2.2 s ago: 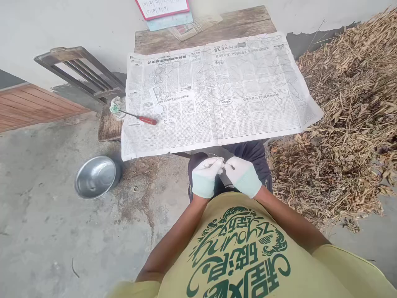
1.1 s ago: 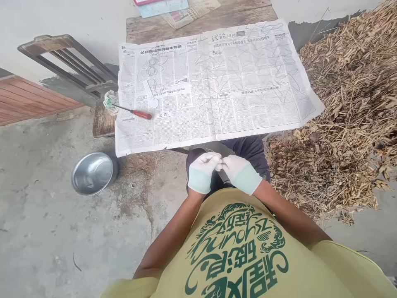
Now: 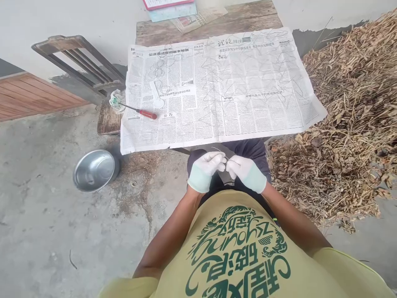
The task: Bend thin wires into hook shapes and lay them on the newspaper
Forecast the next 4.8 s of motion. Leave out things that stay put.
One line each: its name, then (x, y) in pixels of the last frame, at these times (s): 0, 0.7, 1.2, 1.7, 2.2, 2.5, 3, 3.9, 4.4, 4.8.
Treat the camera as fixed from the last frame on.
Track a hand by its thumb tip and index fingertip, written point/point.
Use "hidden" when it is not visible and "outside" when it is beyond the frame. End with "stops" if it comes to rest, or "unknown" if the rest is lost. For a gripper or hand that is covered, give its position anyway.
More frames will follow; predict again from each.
thin metal wire: (224, 156) (226, 164) (227, 159) (226, 158) (229, 160) (229, 157) (229, 158) (226, 157) (225, 156) (229, 159)
left hand: (224, 155)/(225, 156) (230, 166)/(218, 178) (227, 161)/(218, 172) (228, 163)/(227, 174) (225, 159)/(226, 163) (218, 155)/(221, 159) (229, 171)/(231, 165) (211, 161)/(212, 162) (213, 160)/(214, 166) (217, 160)/(216, 166)
right hand: (230, 163)/(230, 173) (233, 166)/(234, 175) (235, 163)/(236, 172) (232, 157)/(241, 168) (234, 161)/(246, 171) (237, 159)/(244, 173) (234, 160)/(243, 175) (238, 155)/(244, 172) (238, 154)/(241, 172) (255, 137)/(241, 145)

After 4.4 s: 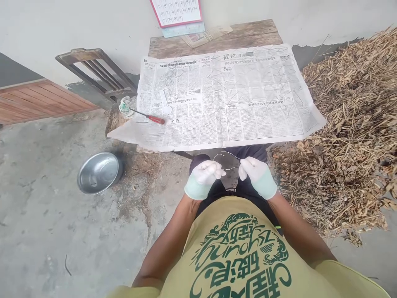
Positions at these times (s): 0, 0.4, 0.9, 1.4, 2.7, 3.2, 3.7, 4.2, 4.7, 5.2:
thin metal wire: (228, 161) (233, 164) (231, 164) (226, 160) (227, 165) (229, 170) (230, 171) (224, 160) stops
left hand: (217, 164)/(218, 171) (221, 164)/(220, 170) (226, 163)/(224, 168) (222, 158)/(222, 160) (217, 161)/(222, 154) (217, 163)/(221, 158) (217, 166)/(222, 161) (214, 158)/(216, 153) (212, 157)/(212, 150) (221, 170)/(221, 170)
right hand: (241, 159)/(243, 177) (258, 143)/(244, 150) (231, 158)/(227, 161) (232, 151)/(224, 152) (233, 153)/(230, 156) (234, 157)/(232, 160) (233, 161)/(227, 167) (233, 159)/(229, 161) (232, 162)/(227, 166) (233, 160)/(226, 158)

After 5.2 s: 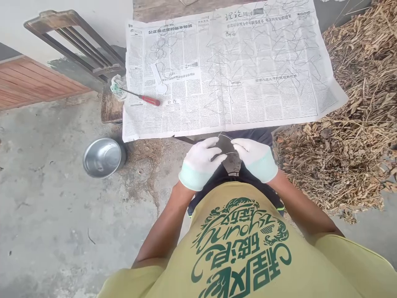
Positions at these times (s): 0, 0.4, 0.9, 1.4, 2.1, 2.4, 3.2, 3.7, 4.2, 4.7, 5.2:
thin metal wire: (226, 144) (227, 144) (229, 146) (229, 155) (226, 163) (226, 164) (227, 152) stops
left hand: (224, 155)/(223, 155) (222, 153)/(220, 159) (221, 150)/(219, 147) (226, 147)/(225, 142) (223, 148)/(226, 148) (224, 147)/(225, 153) (219, 161)/(221, 165) (217, 162)/(223, 157) (227, 148)/(226, 144) (224, 144)/(224, 141) (225, 145)/(226, 146)
right hand: (237, 144)/(229, 142) (236, 146)/(228, 144) (241, 147)/(233, 146) (241, 151)/(233, 152) (237, 155)/(228, 157) (236, 157)/(227, 158) (239, 151)/(231, 152) (239, 150)/(232, 151) (238, 154)/(230, 154) (235, 152)/(229, 147) (235, 152)/(227, 150)

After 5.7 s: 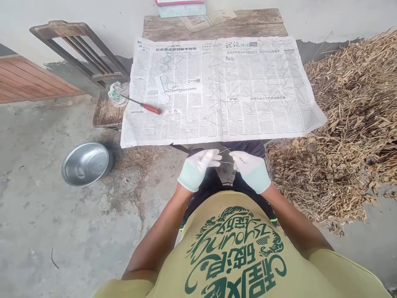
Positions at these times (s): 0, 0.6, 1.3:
left hand: (216, 150)/(219, 151) (217, 159)/(217, 162) (213, 156)/(214, 155)

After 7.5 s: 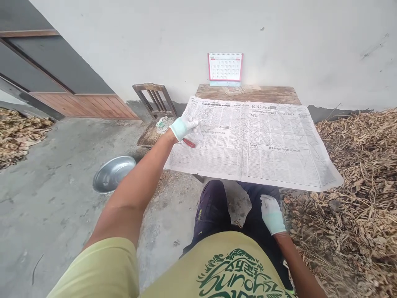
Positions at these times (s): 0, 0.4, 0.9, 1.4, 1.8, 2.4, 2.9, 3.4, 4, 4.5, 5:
thin metal wire: hidden (199, 129) (206, 149) (213, 158) (214, 159) (209, 156) (214, 158) (211, 173) (217, 186) (224, 185) (227, 188)
thin looped metal wire: hidden (198, 128) (203, 146) (208, 153) (208, 153) (197, 150) (186, 152) (190, 161) (201, 157) stops
left hand: (203, 123)/(196, 129) (204, 125)/(198, 133) (207, 141)/(202, 147) (212, 147)/(209, 154) (207, 145)/(203, 149) (197, 139)/(194, 144) (190, 149)/(189, 155) (196, 158)/(198, 160) (216, 168)/(215, 176) (227, 184)/(225, 187) (221, 185)/(220, 182)
right hand: (263, 200)/(258, 199) (249, 190)/(243, 186) (212, 161)/(217, 146) (222, 158)/(216, 163) (223, 159)/(218, 165) (212, 157)/(215, 166) (213, 155)/(216, 163) (214, 169)/(213, 177) (222, 184)/(219, 188) (227, 180)/(222, 187) (235, 177)/(230, 176)

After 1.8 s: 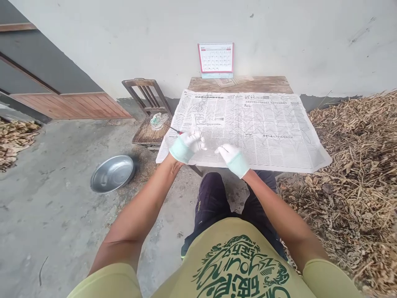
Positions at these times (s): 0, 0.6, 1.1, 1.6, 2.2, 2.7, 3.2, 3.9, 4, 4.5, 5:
thin metal wire: (211, 148) (205, 146) (210, 148) (208, 162) (215, 173) (222, 172) (225, 174) (221, 179) stops
thin looped metal wire: (204, 142) (193, 140) (183, 145) (187, 151) (197, 147) stops
left hand: (203, 133)/(199, 139) (192, 129)/(190, 134) (186, 141)/(186, 146) (193, 148)/(195, 150) (213, 156)/(213, 164) (224, 171)/(222, 174) (219, 171)/(218, 170) (214, 170)/(214, 170) (214, 170)/(214, 170) (218, 170)/(218, 170) (218, 165)/(219, 165)
right hand: (219, 148)/(215, 155) (208, 148)/(212, 156) (209, 145)/(213, 153) (211, 158)/(211, 165) (220, 171)/(217, 175) (224, 167)/(220, 175) (232, 164)/(227, 164) (228, 172)/(225, 172) (228, 173)/(224, 174) (225, 178)/(221, 180) (227, 178)/(223, 181)

